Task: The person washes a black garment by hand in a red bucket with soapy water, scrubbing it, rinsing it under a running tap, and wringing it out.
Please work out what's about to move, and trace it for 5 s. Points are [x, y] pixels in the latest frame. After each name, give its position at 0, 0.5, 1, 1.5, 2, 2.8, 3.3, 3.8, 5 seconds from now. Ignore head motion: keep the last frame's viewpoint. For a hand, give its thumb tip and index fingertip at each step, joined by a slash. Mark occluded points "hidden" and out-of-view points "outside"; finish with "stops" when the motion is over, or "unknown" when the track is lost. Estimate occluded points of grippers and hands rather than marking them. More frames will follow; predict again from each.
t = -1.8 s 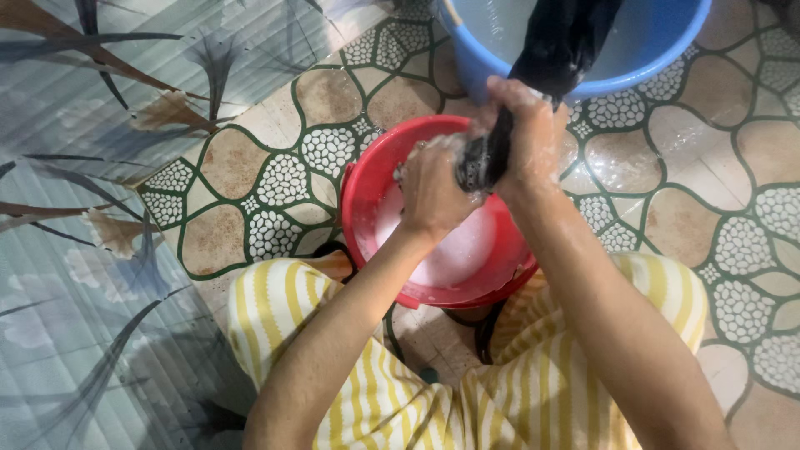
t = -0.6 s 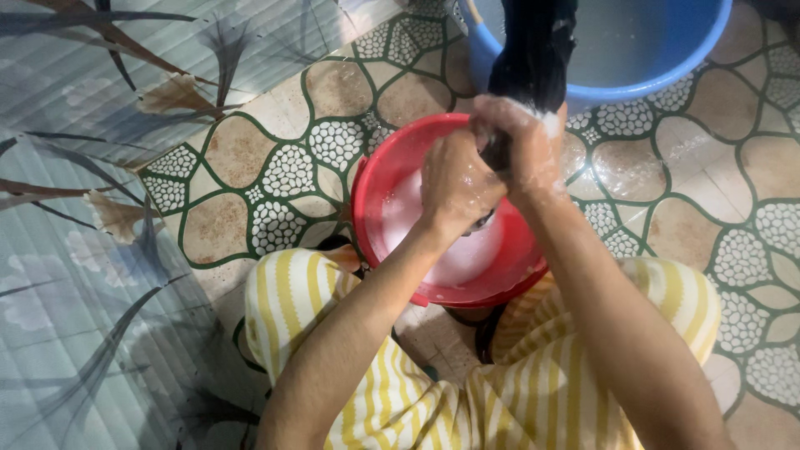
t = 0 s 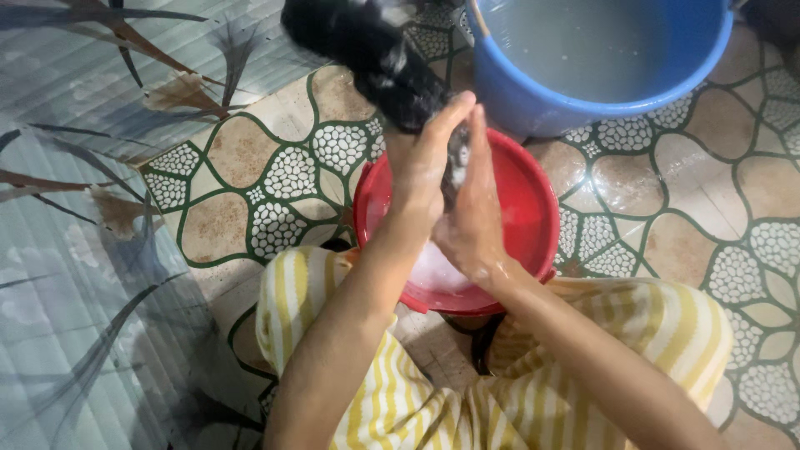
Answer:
black garment: [394, 81] [413, 86] [448, 97] [441, 83] [431, 86] [419, 100] [441, 95] [453, 99] [318, 144]
left hand: [465, 100]/[451, 97] [468, 121]/[461, 125] [481, 146]/[484, 132] [511, 129]/[505, 108] [507, 116]/[510, 121] [477, 95]/[471, 99] [510, 125]/[498, 141] [512, 147]/[500, 159] [249, 69]/[287, 112]
right hand: [412, 196]/[484, 117] [431, 179]/[446, 159] [437, 217]/[436, 178] [502, 122]/[477, 112] [465, 129]/[483, 108] [442, 211]/[439, 148] [435, 214]/[435, 179] [433, 214]/[435, 203] [492, 178]/[464, 198]

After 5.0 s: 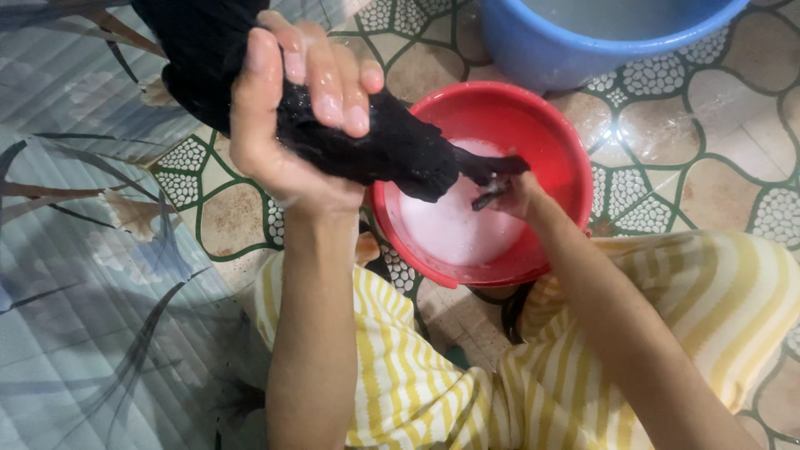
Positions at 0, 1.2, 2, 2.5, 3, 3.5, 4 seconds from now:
black garment: [328, 122] [358, 108] [370, 103] [419, 114] [422, 120] [434, 125] [439, 124]
left hand: [247, 38]/[295, 86] [283, 20]/[315, 63] [294, 13]/[319, 47] [328, 19]/[346, 50] [368, 23]/[382, 67] [405, 35]/[415, 84] [400, 32]/[410, 80]
right hand: [512, 141]/[484, 166] [476, 132]/[455, 161] [491, 163]/[475, 115] [544, 59]/[542, 46] [528, 54]/[520, 86] [523, 99]/[528, 71] [539, 46]/[526, 71]

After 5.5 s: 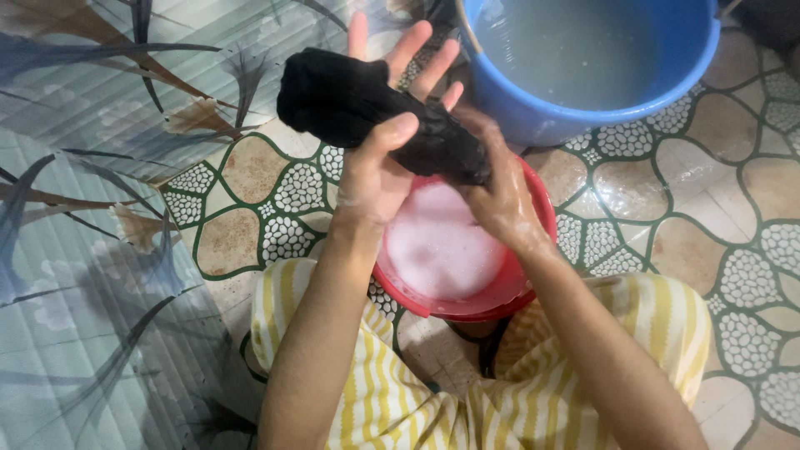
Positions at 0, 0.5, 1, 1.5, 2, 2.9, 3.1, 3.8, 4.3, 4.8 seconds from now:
black garment: [375, 110] [418, 128] [476, 143] [320, 193] [296, 208] [253, 198] [254, 219] [251, 209] [238, 214] [233, 203]
red plastic bucket: [460, 231] [460, 231] [460, 231] [460, 231] [465, 247] [422, 178] [410, 174] [376, 128] [377, 156] [400, 163]
left hand: [414, 126]/[362, 19] [438, 134]/[426, 112] [473, 162]/[472, 130] [370, 217]/[364, 204] [335, 219]/[320, 201] [269, 197]/[263, 192] [275, 220]/[273, 216] [267, 208]/[270, 208] [254, 219]/[254, 214] [242, 205]/[248, 205]
right hand: [448, 175]/[462, 118] [518, 118]/[478, 106] [563, 94]/[514, 91] [537, 228]/[554, 195] [547, 251]/[547, 258] [450, 215]/[448, 219] [425, 187]/[423, 193] [429, 162]/[417, 151] [411, 170]/[404, 170] [415, 163]/[407, 160]

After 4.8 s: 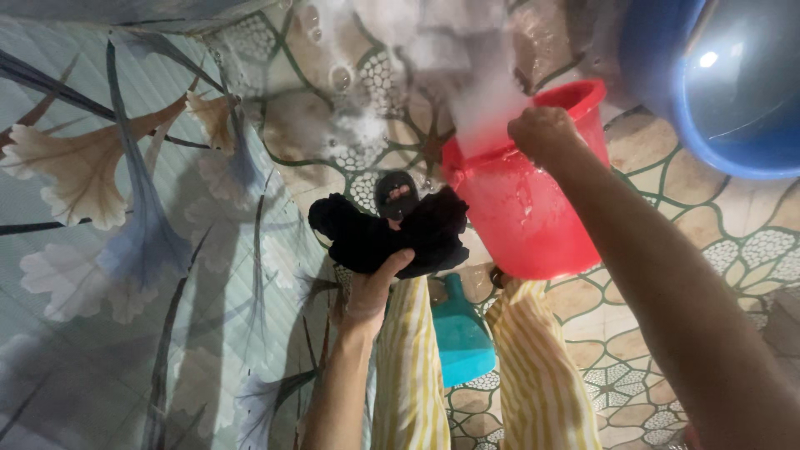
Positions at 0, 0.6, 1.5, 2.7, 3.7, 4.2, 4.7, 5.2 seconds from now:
black garment: [390, 238] [392, 248] [384, 249] [392, 278] [378, 272] [389, 279] [381, 265] [384, 261]
red plastic bucket: [530, 181] [528, 220] [505, 54] [486, 32] stops
left hand: [407, 256]/[399, 234] [408, 264]/[401, 240] [400, 264]/[388, 240] [410, 302]/[404, 271] [397, 294]/[387, 259] [408, 300]/[398, 265] [403, 284]/[394, 251] [399, 276]/[388, 240]
right hand: [534, 147]/[527, 138] [525, 161]/[534, 150] [506, 145]/[497, 134] unknown

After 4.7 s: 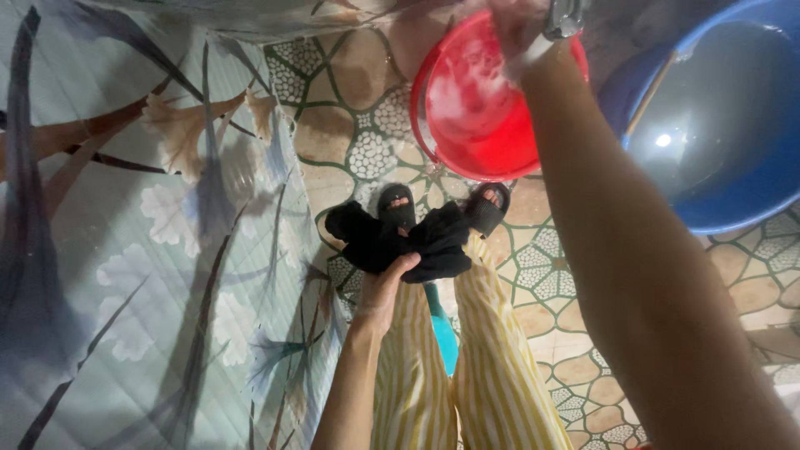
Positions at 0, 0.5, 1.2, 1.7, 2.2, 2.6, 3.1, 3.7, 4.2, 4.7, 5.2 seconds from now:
right hand: [498, 18]/[493, 22] [492, 43]/[489, 45] [507, 42]/[503, 41] [473, 79]/[472, 57] [487, 81]/[481, 66] [499, 94]/[489, 119] [514, 37]/[489, 47] [493, 56]/[482, 68] [518, 169]/[519, 166] [478, 39]/[477, 68] [590, 113]/[579, 102]

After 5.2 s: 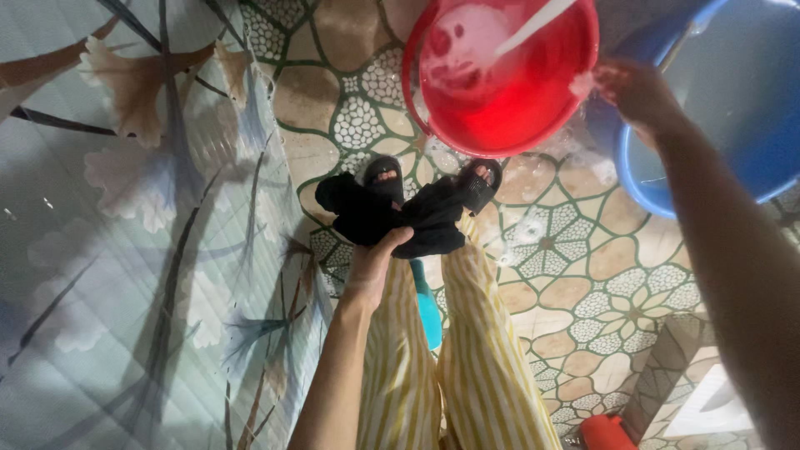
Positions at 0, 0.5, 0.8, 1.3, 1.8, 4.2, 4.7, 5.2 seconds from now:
right hand: [598, 86]/[587, 73] [501, 43]/[496, 37] [542, 50]/[537, 36] [505, 32]/[500, 20] [542, 17]/outside [501, 3]/[486, 10] unknown

